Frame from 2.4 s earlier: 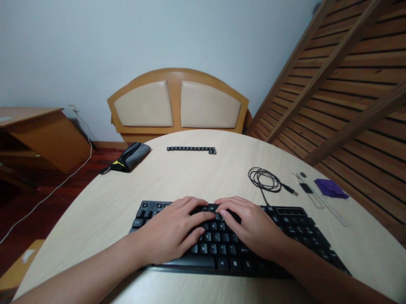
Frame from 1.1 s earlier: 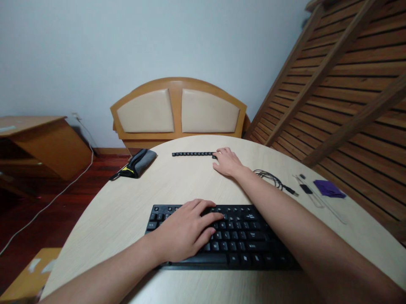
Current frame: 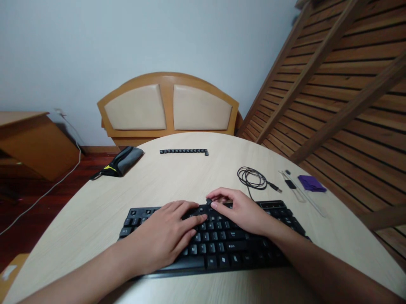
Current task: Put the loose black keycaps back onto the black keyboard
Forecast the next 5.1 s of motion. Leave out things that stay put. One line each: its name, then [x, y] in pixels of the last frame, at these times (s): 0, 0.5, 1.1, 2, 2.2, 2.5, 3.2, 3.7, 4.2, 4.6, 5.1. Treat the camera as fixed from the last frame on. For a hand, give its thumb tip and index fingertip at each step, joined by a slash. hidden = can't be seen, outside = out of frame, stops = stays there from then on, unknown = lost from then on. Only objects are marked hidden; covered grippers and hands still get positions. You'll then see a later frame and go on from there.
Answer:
black keycap: [209, 203] [211, 210] [212, 216] [214, 216] [214, 216] [214, 216] [214, 217] [214, 217] [213, 216] [213, 218] hidden
left hand: [194, 231]/[209, 218] [202, 240]/[210, 218] [201, 241]/[211, 218] [200, 241]/[215, 220] [200, 241]/[216, 220] [199, 240]/[215, 219] [200, 241]/[214, 220] [200, 239]/[215, 220] [201, 240]/[214, 219] [202, 246]/[213, 212] [203, 247]/[214, 212]
right hand: [212, 203]/[206, 199] [216, 213]/[210, 209] [217, 219]/[212, 216] [217, 219]/[213, 216] [217, 219]/[213, 215] [217, 219]/[213, 216] [216, 218]/[215, 216] [216, 219]/[214, 217] [217, 218]/[215, 216] [217, 198]/[214, 201] [212, 171]/[211, 159]

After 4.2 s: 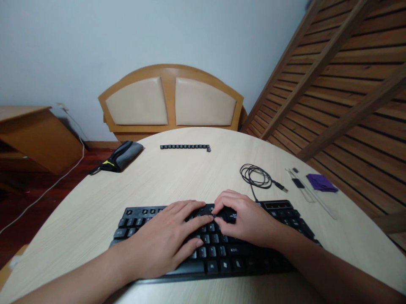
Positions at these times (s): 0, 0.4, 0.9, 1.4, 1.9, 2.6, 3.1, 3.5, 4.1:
black keycap: [209, 150] [209, 150] [209, 150] [209, 151] [218, 184] [221, 215] stops
right hand: [218, 217]/[216, 216] [218, 197]/[215, 200] [214, 168]/[213, 156] [207, 156]/[209, 151] [220, 188]/[216, 183] [224, 218]/[219, 213] [225, 217]/[220, 213] [226, 217]/[223, 216] [226, 217]/[220, 216]

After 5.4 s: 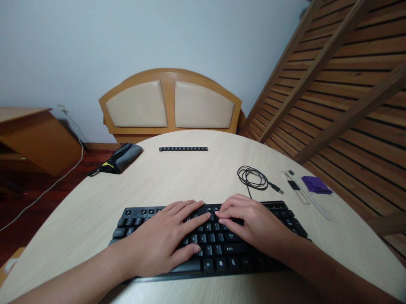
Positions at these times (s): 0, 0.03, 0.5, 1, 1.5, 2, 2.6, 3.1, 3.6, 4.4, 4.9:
black keyboard: [215, 238] [215, 238] [215, 238] [215, 238] [215, 238] [215, 238] [215, 238] [215, 238] [215, 238] [192, 249] [193, 249]
black keycap: [206, 149] [206, 149] [206, 149] [206, 149] [206, 149] [206, 149] [206, 149] [208, 149] [212, 159] [216, 205] [214, 215]
right hand: [220, 219]/[215, 219] [221, 219]/[215, 219] [221, 219]/[217, 220] [224, 222]/[219, 220] [222, 219]/[218, 221] [231, 190]/[228, 188] [220, 183]/[220, 184] [205, 156]/[206, 148] [211, 160]/[213, 158] [217, 207]/[212, 201] [218, 218]/[214, 213]

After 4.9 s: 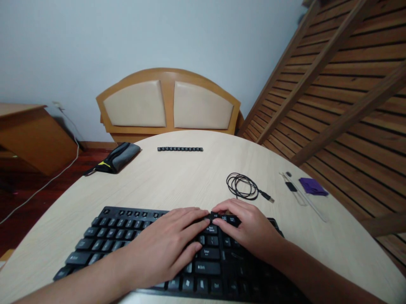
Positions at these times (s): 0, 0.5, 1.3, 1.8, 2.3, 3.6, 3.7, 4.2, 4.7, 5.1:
black keycap: [201, 149] [201, 149] [201, 149] [201, 149] [201, 149] [201, 149] [201, 149] [203, 154] [205, 159] [202, 191]
left hand: [201, 244]/[213, 222] [200, 246]/[212, 223] [199, 244]/[212, 224] [198, 245]/[213, 222] [199, 252]/[217, 221] [202, 199]/[205, 183] [200, 180]/[204, 168] [203, 160]/[205, 150] [200, 163]/[204, 163] [199, 191]/[204, 189]
right hand: [216, 220]/[213, 214] [217, 210]/[211, 207] [217, 216]/[209, 212] [217, 221]/[209, 218] [218, 218]/[211, 216] [216, 219]/[210, 215] [216, 220]/[210, 217] [216, 221]/[211, 218] [216, 220]/[211, 217] [216, 216]/[210, 215]

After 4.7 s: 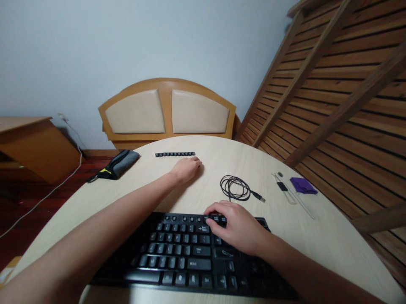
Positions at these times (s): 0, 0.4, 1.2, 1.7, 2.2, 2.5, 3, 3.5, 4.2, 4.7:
black keycap: [200, 163] [196, 193] [196, 213] [198, 215] stops
left hand: [196, 167]/[200, 167] [193, 193]/[199, 192] [198, 217]/[201, 215] [198, 218]/[203, 213] [198, 218]/[204, 215] [197, 217]/[204, 216] [196, 219]/[205, 219] [196, 220]/[206, 221] [195, 220]/[200, 216] [197, 219]/[202, 218]
right hand: [209, 220]/[204, 217] [209, 216]/[203, 216] [210, 215]/[204, 215] [209, 217]/[201, 217] [209, 217]/[202, 217] [210, 217]/[202, 217] [209, 218]/[202, 217] [210, 218]/[202, 217] [209, 223]/[198, 224] [208, 224]/[198, 224]

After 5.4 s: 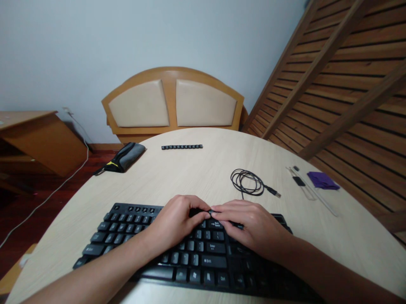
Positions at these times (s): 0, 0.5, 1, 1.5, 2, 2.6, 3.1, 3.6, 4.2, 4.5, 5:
black keycap: [201, 146] [201, 146] [201, 146] [201, 146] [199, 161] [196, 182] [199, 206] [200, 207] [200, 208] [199, 205] [201, 210]
left hand: [208, 214]/[214, 214] [209, 214]/[214, 213] [202, 196]/[202, 192] [198, 157]/[202, 147] [201, 156]/[205, 147] [193, 185]/[198, 182] [200, 208]/[205, 205] [201, 211]/[208, 209] [201, 211]/[207, 210] [201, 209]/[207, 208] [203, 213]/[209, 212]
right hand: [222, 220]/[210, 220] [224, 217]/[211, 215] [223, 220]/[210, 218] [223, 221]/[210, 220] [223, 219]/[211, 219] [222, 219]/[210, 219] [223, 218]/[211, 216] [223, 217]/[212, 213] stops

